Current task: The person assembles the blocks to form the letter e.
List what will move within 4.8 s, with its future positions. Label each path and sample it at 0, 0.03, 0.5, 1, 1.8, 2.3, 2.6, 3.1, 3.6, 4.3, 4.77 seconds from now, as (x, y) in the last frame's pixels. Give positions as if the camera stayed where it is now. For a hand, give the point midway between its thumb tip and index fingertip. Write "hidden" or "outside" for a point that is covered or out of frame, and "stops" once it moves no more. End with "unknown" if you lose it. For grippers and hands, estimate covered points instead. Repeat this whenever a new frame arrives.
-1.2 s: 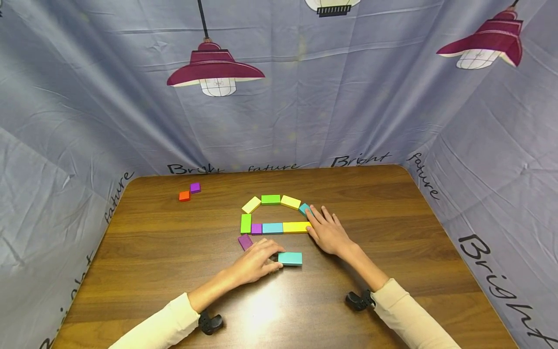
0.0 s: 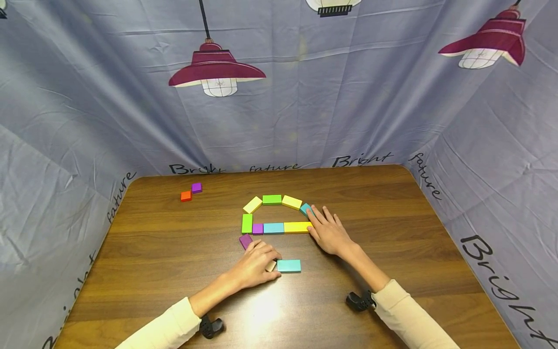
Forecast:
left hand: (286, 269) (286, 269) (285, 270) (284, 272) (283, 274) (282, 274) (282, 274) (265, 242) (197, 194) (189, 192) (189, 198)

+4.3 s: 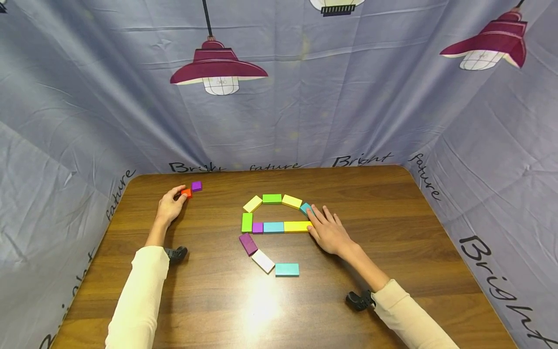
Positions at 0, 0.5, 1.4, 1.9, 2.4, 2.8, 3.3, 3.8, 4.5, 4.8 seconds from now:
red cube block: (187, 193) (186, 196) (238, 211) (281, 238) (301, 260) (305, 264) (306, 269) stops
left hand: (189, 191) (189, 197) (241, 214) (284, 241) (305, 263) (308, 267) (309, 271) stops

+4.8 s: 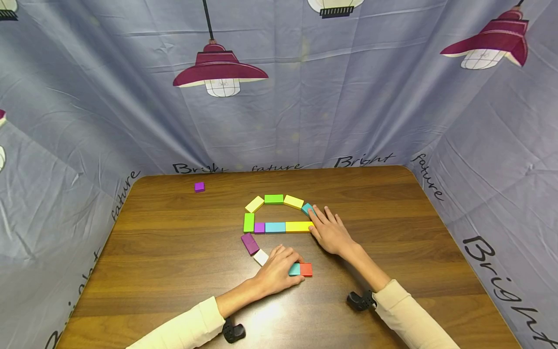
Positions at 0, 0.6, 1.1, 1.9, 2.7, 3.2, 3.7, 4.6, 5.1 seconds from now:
purple cube block: (200, 187) (200, 187) (200, 187) (200, 187) (203, 188) (216, 191) (262, 214) (312, 259) (318, 269)
left hand: (309, 272) (308, 270) (262, 216) (201, 185) (206, 189) (221, 193) (266, 216) (317, 261) (323, 272)

